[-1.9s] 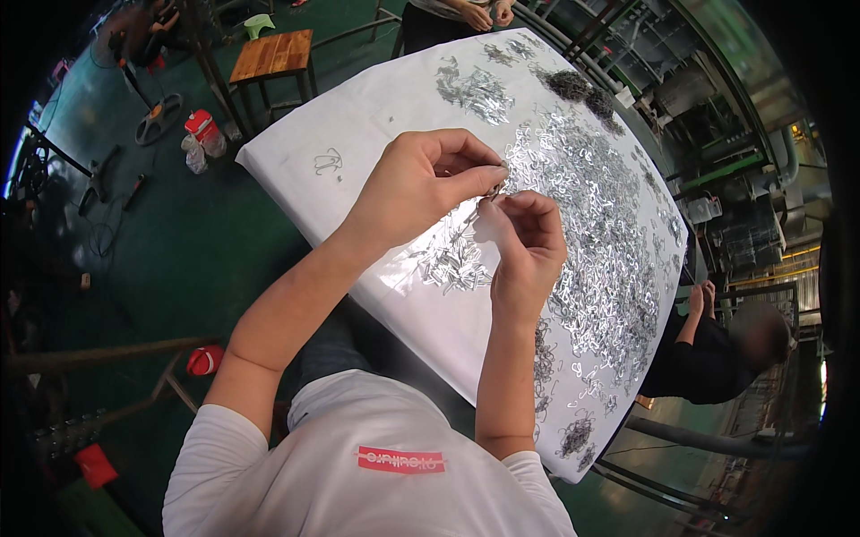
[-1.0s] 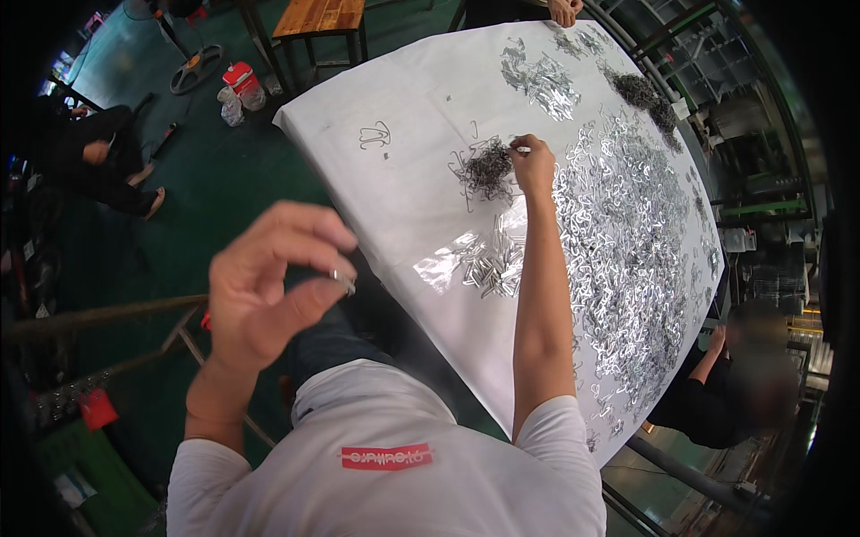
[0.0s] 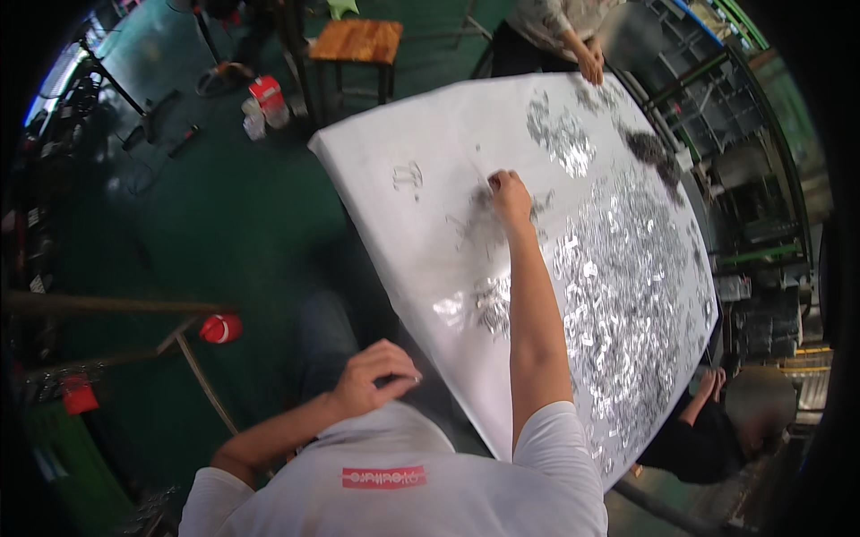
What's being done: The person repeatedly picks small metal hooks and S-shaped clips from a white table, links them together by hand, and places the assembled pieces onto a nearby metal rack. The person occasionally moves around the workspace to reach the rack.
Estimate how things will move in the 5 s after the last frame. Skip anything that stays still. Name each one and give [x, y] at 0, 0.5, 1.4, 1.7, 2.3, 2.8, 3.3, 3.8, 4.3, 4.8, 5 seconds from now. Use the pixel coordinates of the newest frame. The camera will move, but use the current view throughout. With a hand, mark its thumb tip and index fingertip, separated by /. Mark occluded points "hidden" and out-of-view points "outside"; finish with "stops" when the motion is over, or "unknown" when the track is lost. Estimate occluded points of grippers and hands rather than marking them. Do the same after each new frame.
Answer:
chain of linked metal hooks and clips: [410, 377] [417, 375] [447, 394] [449, 394] [446, 385] [449, 375] [437, 364] [433, 372] [430, 378] [435, 387] [446, 392]
thin dark wire hook: hidden hidden hidden hidden hidden hidden [490, 255] [487, 259] [484, 345] stops
flat silver metal clip: hidden hidden hidden hidden [471, 293] [457, 366] hidden hidden hidden hidden hidden
left hand: [413, 381]/[415, 375] [423, 379]/[425, 373] [436, 394]/[442, 388] [440, 354]/[446, 348] [465, 300]/[470, 290] [449, 370]/[454, 359] [433, 369]/[437, 361] [427, 375]/[432, 368] [426, 381]/[430, 374] [438, 390]/[443, 382] [442, 393]/[448, 382]
right hand: [491, 187]/[492, 185] [486, 210]/[489, 210] [456, 394]/[458, 392] [455, 397]/[459, 397] [449, 388]/[453, 386] [445, 379]/[449, 378] [493, 260]/[494, 257] [487, 268]/[488, 265] [488, 242]/[494, 242] [488, 349]/[485, 346] [465, 397]/[462, 393]

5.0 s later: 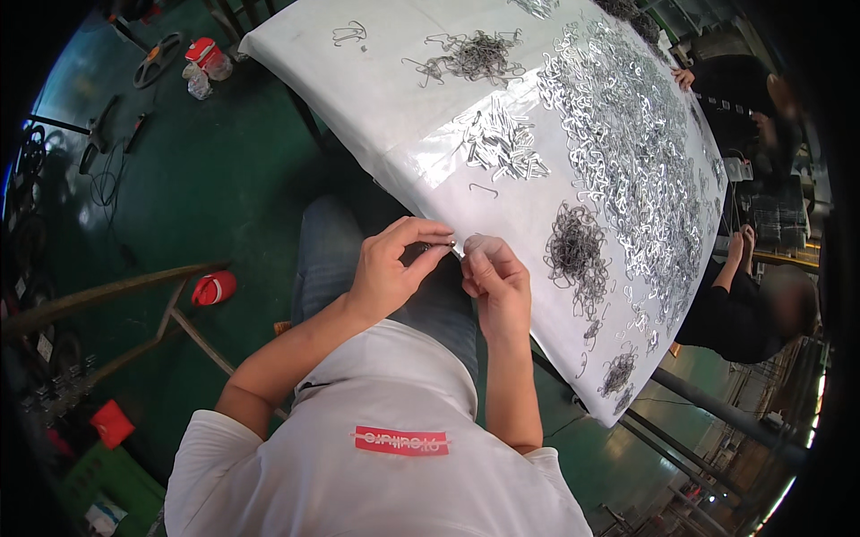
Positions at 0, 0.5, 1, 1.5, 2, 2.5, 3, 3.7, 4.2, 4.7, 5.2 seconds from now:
chain of linked metal hooks and clips: [447, 244] [461, 252] [468, 254] [455, 230] [431, 209] [429, 226] [438, 230] [465, 248] [453, 246] [450, 233] [434, 212]
left hand: [443, 249]/[446, 230] [446, 219]/[450, 202] [493, 155]/[486, 146] [460, 214]/[461, 204] [426, 218]/[426, 208] [427, 235]/[427, 221] [440, 237]/[441, 225] [451, 223]/[455, 210] [467, 152]/[471, 136] [457, 209]/[459, 203] [435, 219]/[435, 206]
right hand: [473, 247]/[469, 244] [471, 254]/[476, 252] [468, 258]/[472, 257] [452, 239]/[457, 238] [459, 193]/[464, 181] [442, 42]/[445, 38] [481, 178]/[493, 166] [478, 251]/[507, 249] [461, 253]/[484, 250] [455, 240]/[475, 237] [464, 193]/[473, 186]

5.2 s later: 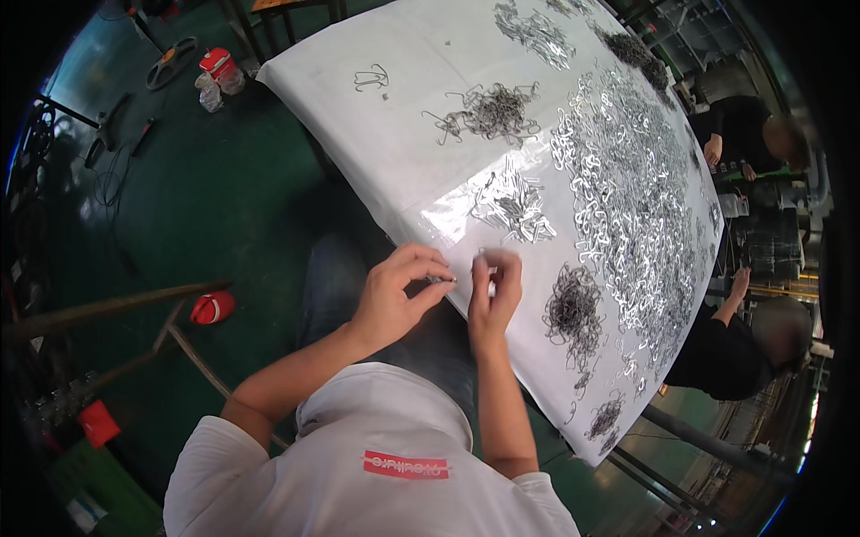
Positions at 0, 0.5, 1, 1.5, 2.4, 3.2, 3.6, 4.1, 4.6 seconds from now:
chain of linked metal hooks and clips: [446, 279] [433, 288] [438, 297] [473, 307] [462, 314] [449, 300] [458, 295] [445, 298] [429, 303]
flat silver metal clip: hidden hidden hidden hidden hidden [469, 265] [468, 284] hidden hidden
left hand: [446, 286]/[448, 274] [432, 292]/[433, 281] [439, 302]/[442, 293] [462, 311]/[471, 297] [480, 222]/[487, 215] [464, 269]/[464, 263] [458, 288]/[461, 278] [442, 305]/[440, 292] [430, 306]/[428, 297]
right hand: [474, 257]/[483, 251] [439, 110]/[441, 110] [483, 230]/[491, 222] [489, 304]/[507, 300] [470, 319]/[490, 322] [460, 303]/[476, 304] [456, 298]/[471, 298] [478, 150]/[481, 144] [474, 107]/[479, 104]

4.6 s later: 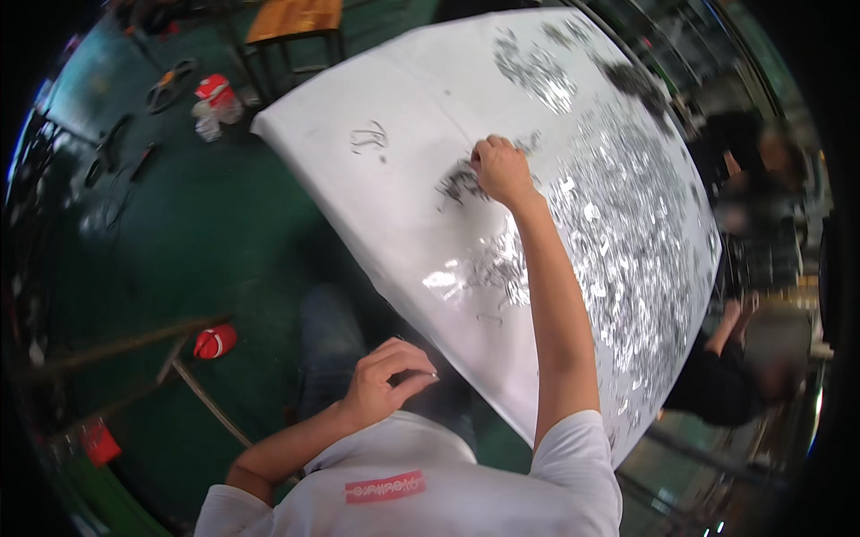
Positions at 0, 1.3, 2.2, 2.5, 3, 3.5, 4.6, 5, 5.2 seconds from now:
chain of linked metal hooks and clips: [430, 375] [428, 369] [428, 373] [423, 375] [427, 380] [456, 392] [450, 383] [455, 372] [458, 361]
flat silver metal clip: hidden hidden hidden hidden hidden hidden [467, 278] [467, 355] hidden
left hand: [431, 377]/[428, 370] [426, 373]/[425, 365] [428, 374]/[424, 369] [434, 378]/[431, 370] [436, 383]/[432, 377] [443, 391]/[446, 386] [460, 286]/[467, 272] [456, 363]/[459, 350] [451, 370]/[458, 358]
right hand: [474, 161]/[478, 157] [461, 215]/[446, 209] [466, 200]/[460, 195] [422, 192]/[426, 192] [465, 296]/[460, 295] [468, 390]/[461, 381] [457, 384]/[461, 384] [455, 374]/[460, 373] [448, 370]/[455, 366]

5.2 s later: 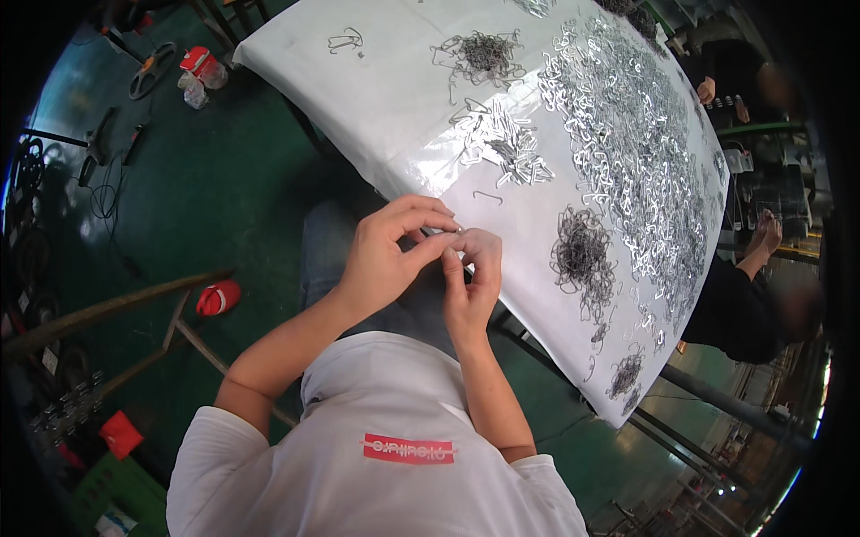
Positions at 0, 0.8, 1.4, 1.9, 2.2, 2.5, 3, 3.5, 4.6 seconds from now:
chain of linked metal hooks and clips: [454, 234] [429, 239] [446, 247] [450, 251] [451, 257] [456, 248] [462, 225] [439, 220] [447, 233]
flat silver metal clip: hidden hidden hidden hidden [474, 152] [478, 207] hidden hidden hidden
left hand: [446, 239]/[452, 224] [427, 246]/[431, 234] [434, 251]/[440, 233] [469, 161]/[468, 152] [474, 166]/[471, 157] [473, 218]/[473, 210] [451, 229]/[453, 215] [436, 230]/[436, 217] [444, 243]/[445, 230]
right hand: [445, 249]/[452, 244] [446, 114]/[449, 125] [461, 237]/[458, 237] [474, 255]/[480, 252] [476, 260]/[480, 257] [469, 245]/[473, 245] [475, 228]/[480, 221] [460, 116]/[462, 116] [480, 216]/[473, 215]

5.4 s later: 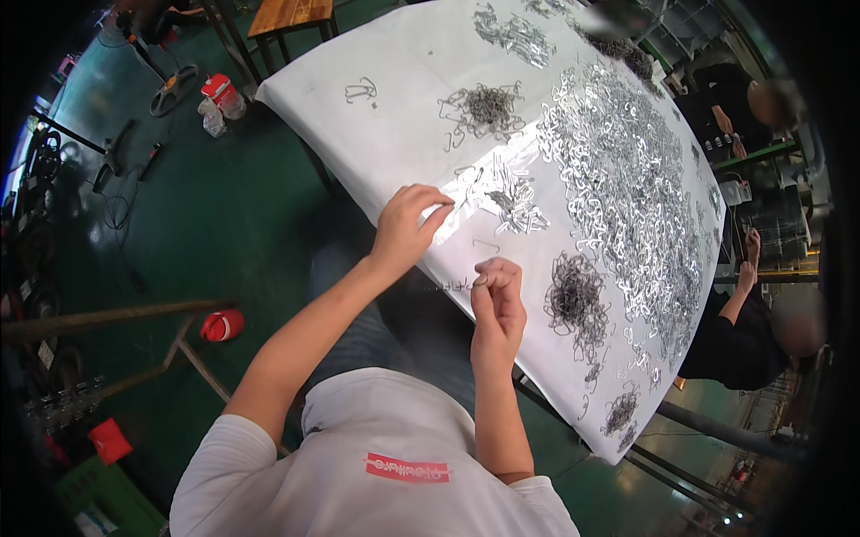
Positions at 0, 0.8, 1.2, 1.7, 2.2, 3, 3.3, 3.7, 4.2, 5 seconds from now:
chain of linked metal hooks and clips: [457, 286] [447, 296] [437, 298] [442, 285] [429, 275] [361, 254] [346, 238] [295, 234] [193, 250] hidden
flat silver metal clip: hidden hidden [475, 198] [452, 266] [436, 259] hidden hidden hidden hidden hidden
thin dark wire hook: hidden hidden hidden hidden hidden hidden hidden [420, 109] [167, 153] hidden
left hand: [447, 210]/[448, 204] [458, 178]/[461, 172] [472, 200]/[469, 193] [443, 271]/[448, 260] [423, 268]/[427, 257] [356, 262]/[353, 246] [332, 235]/[331, 219] [267, 204]/[266, 194] [169, 186]/[166, 173] [114, 313]/[92, 318]
right hand: [472, 287]/[477, 280] [464, 295]/[466, 293] [452, 298]/[455, 294] unknown

